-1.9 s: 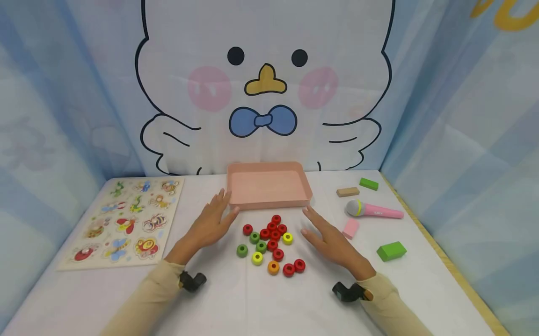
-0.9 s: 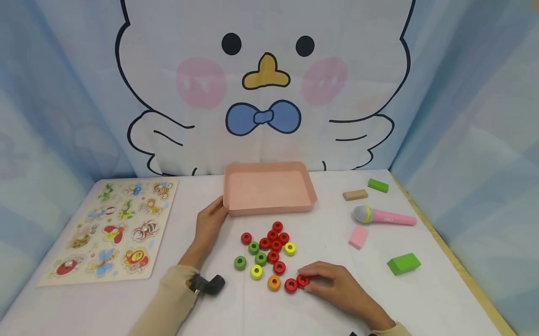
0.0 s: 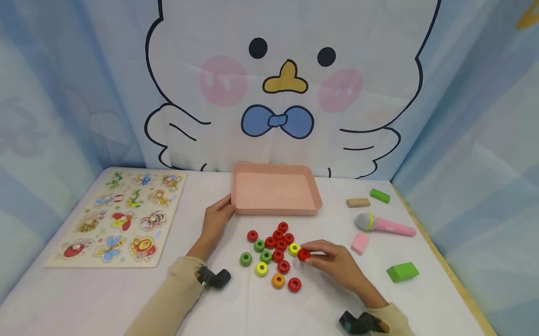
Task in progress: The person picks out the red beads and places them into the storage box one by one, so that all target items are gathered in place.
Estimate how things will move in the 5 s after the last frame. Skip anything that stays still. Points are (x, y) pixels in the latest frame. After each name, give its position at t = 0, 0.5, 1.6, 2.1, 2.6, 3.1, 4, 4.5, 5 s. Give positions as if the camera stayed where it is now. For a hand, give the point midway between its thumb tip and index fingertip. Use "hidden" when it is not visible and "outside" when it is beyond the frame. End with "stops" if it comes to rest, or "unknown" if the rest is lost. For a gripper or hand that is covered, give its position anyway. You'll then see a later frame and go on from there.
red bead: (303, 254) (271, 176) stops
red bead: (289, 239) (289, 239) (289, 239) (289, 239) (289, 239) (291, 237) (286, 171) (281, 178) (281, 178)
right hand: (305, 251) (272, 176) (270, 170) (288, 183) (294, 234) (290, 235) (287, 172) (282, 178) (281, 175)

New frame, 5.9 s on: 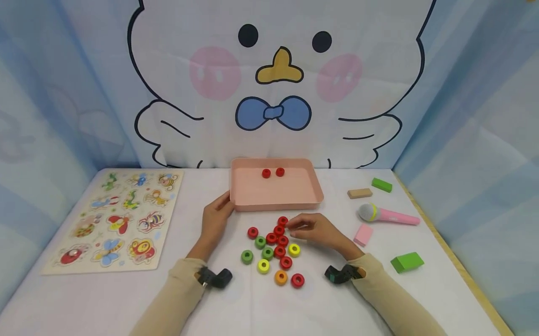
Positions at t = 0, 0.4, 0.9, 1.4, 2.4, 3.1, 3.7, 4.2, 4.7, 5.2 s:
red bead: (282, 241) (282, 242) (283, 242) (290, 188) (290, 174) stops
red bead: (283, 222) (283, 222) (283, 222) (283, 222) (283, 222) (283, 222) (283, 222) (283, 223) (283, 222) (264, 185)
right hand: (290, 229) (282, 241) (283, 239) (291, 187) (289, 172) (294, 170) (290, 213) (284, 223) (284, 220) (266, 183)

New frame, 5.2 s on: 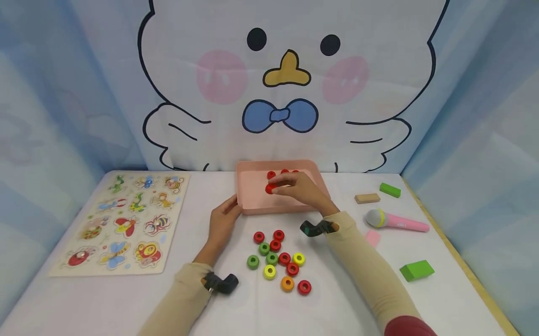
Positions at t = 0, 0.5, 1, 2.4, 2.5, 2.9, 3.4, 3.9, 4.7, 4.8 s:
red bead: (270, 189) (248, 174) stops
red bead: (279, 235) (279, 235) (279, 235) (278, 234) (278, 234) (277, 234) (279, 222) (260, 172) stops
right hand: (272, 186) (249, 172) (249, 176) (277, 232) (278, 233) (277, 234) (279, 221) (261, 172) stops

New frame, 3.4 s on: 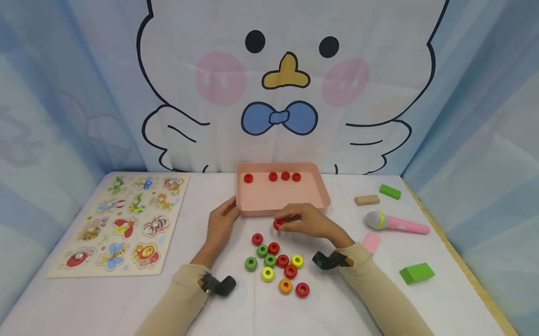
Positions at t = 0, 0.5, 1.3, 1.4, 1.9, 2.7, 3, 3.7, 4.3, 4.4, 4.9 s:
red bead: (278, 224) (259, 174) stops
red bead: (274, 248) (274, 248) (274, 248) (274, 248) (274, 248) (274, 248) (274, 248) (271, 247) (281, 196) (277, 185) (270, 177)
right hand: (278, 223) (260, 174) (259, 175) (258, 175) (262, 169) (279, 218) (276, 240) (272, 247) (283, 195) (280, 185) (270, 176)

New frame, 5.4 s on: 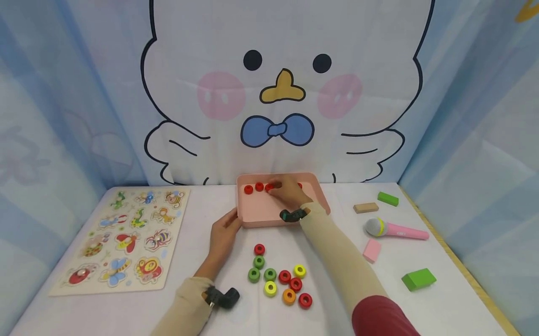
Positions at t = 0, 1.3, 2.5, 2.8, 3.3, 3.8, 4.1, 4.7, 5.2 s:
red bead: (285, 276) (285, 276) (281, 274) (281, 271) (289, 227) (281, 188) stops
right hand: (269, 187) (285, 232) (280, 274) (281, 270) (290, 225) (282, 187) (277, 189) (276, 187) (290, 193)

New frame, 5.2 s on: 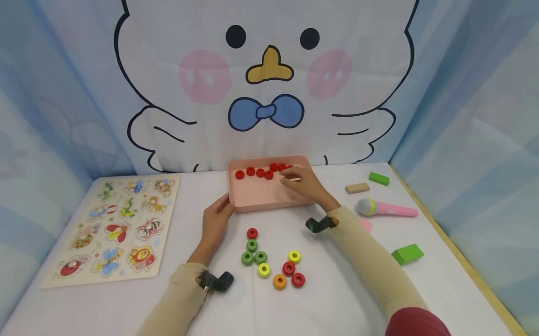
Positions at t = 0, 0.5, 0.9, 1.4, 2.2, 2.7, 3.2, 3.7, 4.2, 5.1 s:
red bead: (298, 280) (298, 280) (298, 280) (303, 241) (280, 174) (281, 175) (280, 175) (280, 175) (280, 175) hidden
red bead: (252, 233) (252, 233) (252, 233) (252, 233) (252, 233) (252, 233) (252, 233) (252, 233) (251, 223) (243, 178)
right hand: (282, 178) (301, 247) (299, 281) (304, 239) (279, 172) (279, 173) (286, 179) (261, 225) (250, 223) (241, 177)

